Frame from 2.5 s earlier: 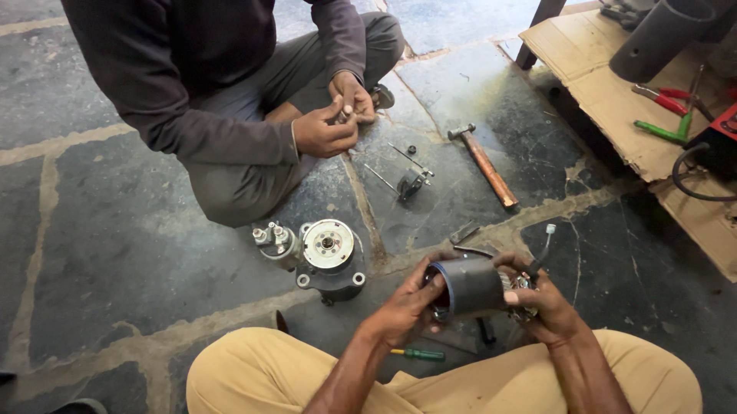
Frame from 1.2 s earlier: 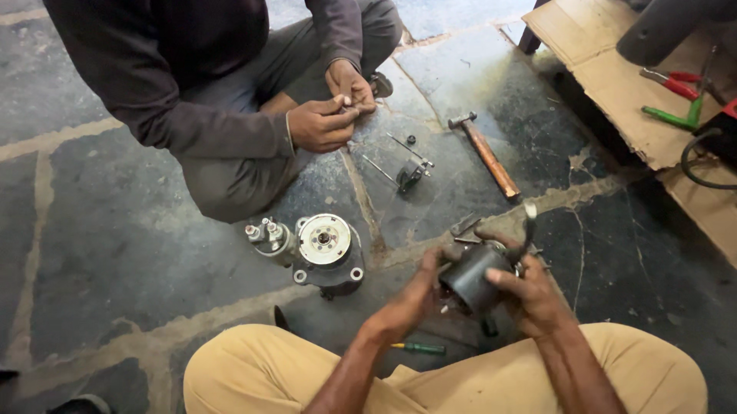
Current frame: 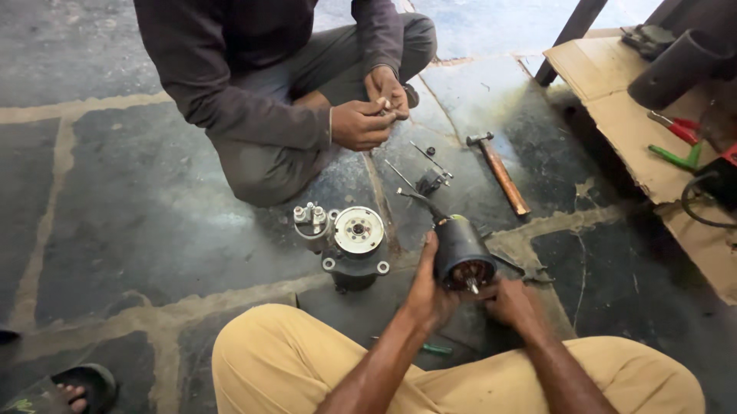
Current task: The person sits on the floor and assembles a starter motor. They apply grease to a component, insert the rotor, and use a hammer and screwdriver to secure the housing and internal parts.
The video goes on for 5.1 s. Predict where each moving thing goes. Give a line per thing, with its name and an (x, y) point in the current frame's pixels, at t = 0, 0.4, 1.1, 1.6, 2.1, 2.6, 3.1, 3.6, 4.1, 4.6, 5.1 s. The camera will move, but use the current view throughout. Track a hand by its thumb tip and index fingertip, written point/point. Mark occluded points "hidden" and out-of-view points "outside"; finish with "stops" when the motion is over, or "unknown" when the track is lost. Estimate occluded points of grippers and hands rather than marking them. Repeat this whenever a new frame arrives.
black cylindrical motor body with rotor and cable: (463, 254) (454, 258) (450, 261) (448, 262) (440, 257) (442, 261) (446, 260) (438, 245) (490, 241) (500, 277) (398, 196)
combination pliers: (507, 265) (494, 256) (491, 260) (489, 262) (457, 273) (461, 276) (469, 283) (496, 275) (490, 273) stops
right hand: (481, 301)/(480, 283) (484, 250)/(508, 241) unknown

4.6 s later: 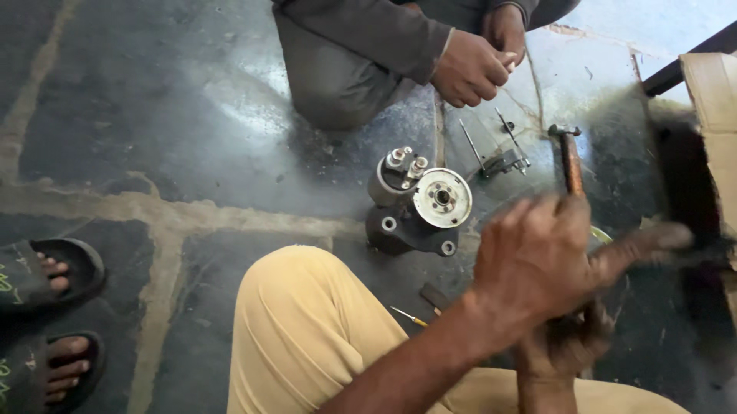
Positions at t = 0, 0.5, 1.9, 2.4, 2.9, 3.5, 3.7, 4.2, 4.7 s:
black cylindrical motor body with rotor and cable: (579, 308) (511, 177) (483, 181) (490, 180) (509, 180) (498, 170) (474, 176) (499, 168) (552, 154)
starter drive housing with solenoid: (423, 205) (423, 205) (418, 202) (421, 200) (437, 199) (436, 196) (421, 200) (428, 200) (458, 186)
left hand: (663, 253)/(561, 257) (403, 175)/(372, 109) (410, 196)/(413, 139) (398, 192)/(414, 133) (411, 175)/(427, 122) (415, 192)/(420, 135) (412, 207)/(421, 152) (424, 193)/(428, 148) (454, 189)/(462, 121)
right hand: (607, 297)/(584, 262) (507, 184)/(528, 153) (499, 228)/(494, 125) (530, 214)/(477, 147) (547, 213)/(499, 140) (554, 195)/(482, 132) (501, 213)/(493, 127) (536, 207)/(506, 127) (573, 192)/(551, 111)

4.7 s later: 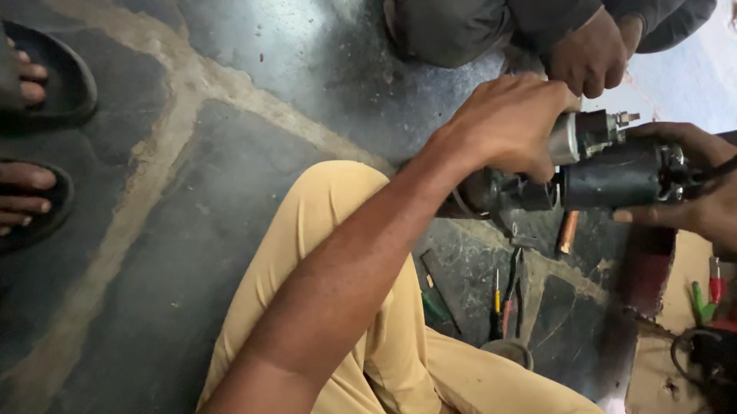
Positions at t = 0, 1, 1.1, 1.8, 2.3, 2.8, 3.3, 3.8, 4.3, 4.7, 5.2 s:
black cylindrical motor body with rotor and cable: (616, 176) (617, 190) (620, 192) (626, 202) (624, 208) (620, 215) stops
starter drive housing with solenoid: (530, 170) (533, 181) (533, 183) (537, 190) (536, 191) (538, 197) stops
left hand: (536, 171)/(576, 108) (550, 181)/(595, 110) (548, 182)/(596, 115) (559, 184)/(614, 125) (558, 187)/(614, 130) (563, 188)/(626, 138) (567, 187)/(629, 133) (565, 191)/(631, 141) (557, 195)/(630, 144) (559, 195)/(632, 137) (608, 221)/(603, 141)
right hand: (619, 217)/(637, 136) (623, 234)/(649, 156) (624, 233)/(654, 155) (628, 236)/(667, 168) (616, 244)/(658, 181) (613, 255)/(661, 189) (615, 254)/(661, 187) (632, 220)/(655, 201) (621, 239)/(663, 195) (625, 225)/(661, 203) (623, 229)/(654, 193)

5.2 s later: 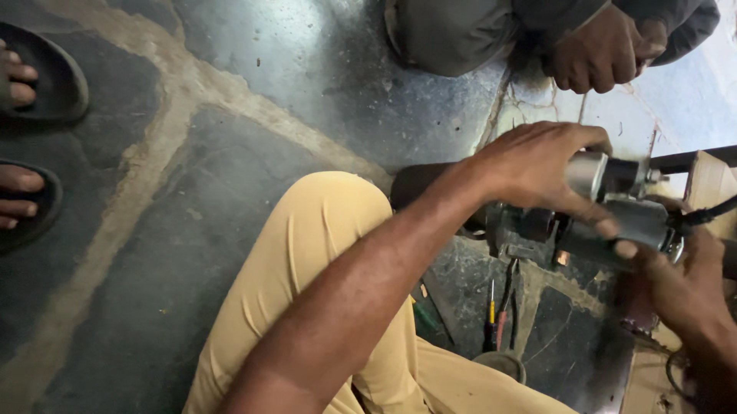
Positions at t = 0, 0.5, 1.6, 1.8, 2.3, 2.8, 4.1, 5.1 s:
black cylindrical motor body with rotor and cable: (620, 231) (620, 236) (587, 244) (595, 242) (598, 235) (594, 228) (582, 273) (570, 270)
starter drive housing with solenoid: (532, 213) (526, 208) (525, 202) (534, 203) (524, 196) (525, 196) (534, 185) (538, 208)
left hand: (603, 240)/(600, 158) (644, 227)/(578, 180) (659, 242)/(618, 174) (655, 236)/(607, 177) (645, 225)/(603, 160) (646, 220)/(591, 166) (596, 177)/(557, 153) (647, 233)/(578, 191)
right hand: (619, 245)/(652, 211) (632, 239)/(651, 223) (624, 260)/(641, 234) (595, 255)/(645, 217) (585, 262)/(652, 208) (583, 253)/(648, 205) (601, 290)/(607, 261) (595, 274)/(594, 264)

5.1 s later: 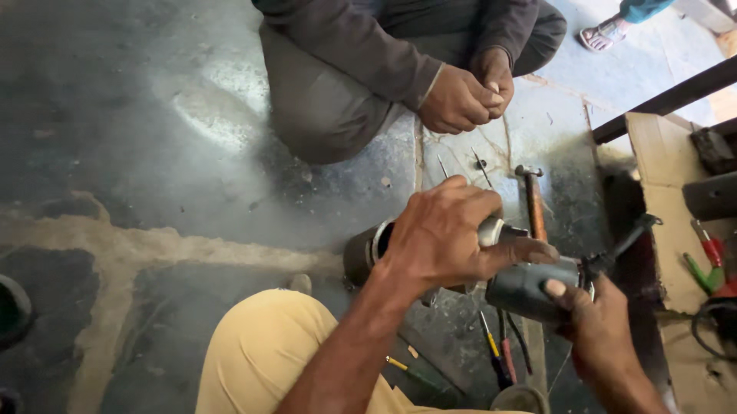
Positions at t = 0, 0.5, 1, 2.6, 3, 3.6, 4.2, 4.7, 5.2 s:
black cylindrical motor body with rotor and cable: (536, 287) (535, 290) (546, 307) hidden hidden hidden (532, 275) (552, 285) (556, 290)
left hand: (543, 260)/(482, 231) (557, 272)/(496, 241) (570, 303)/(507, 259) (522, 253)/(482, 229) unknown
right hand: (557, 285)/(557, 272) (562, 274)/(549, 277) (573, 286)/(554, 286) unknown

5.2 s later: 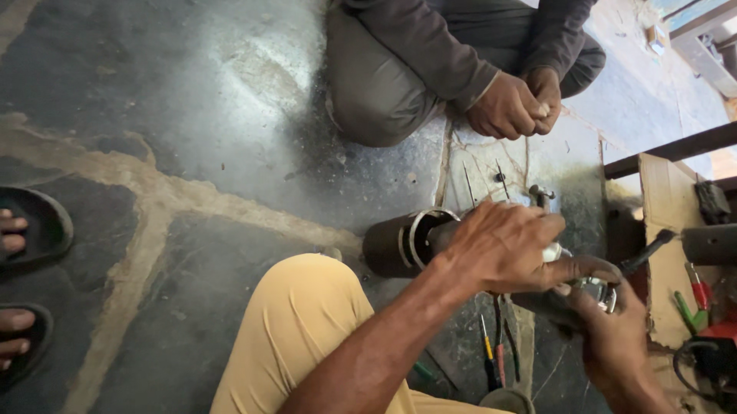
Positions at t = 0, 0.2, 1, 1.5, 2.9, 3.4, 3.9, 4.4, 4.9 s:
black cylindrical motor body with rotor and cable: (564, 299) (563, 291) (568, 300) (546, 306) (557, 269) (556, 287) (547, 281) (530, 290) (499, 256)
starter drive housing with solenoid: (484, 255) (481, 251) (486, 255) (487, 276) (471, 260) (475, 262) (475, 267) (467, 266) (450, 250)
left hand: (596, 283)/(528, 258) (588, 265)/(525, 250) (599, 276)/(534, 258) (572, 281)/(518, 251) (558, 219)/(505, 233) (566, 231)/(513, 240) (566, 221)/(517, 225) (556, 225)/(516, 232) (486, 176)/(482, 193)
right hand: (568, 289)/(579, 275) (554, 296)/(586, 271) (558, 300)/(582, 280) (555, 311)/(572, 283) (548, 303)/(573, 227) (542, 320)/(585, 250) (533, 312)/(573, 251) (524, 324)/(555, 252) (499, 299)/(521, 227)

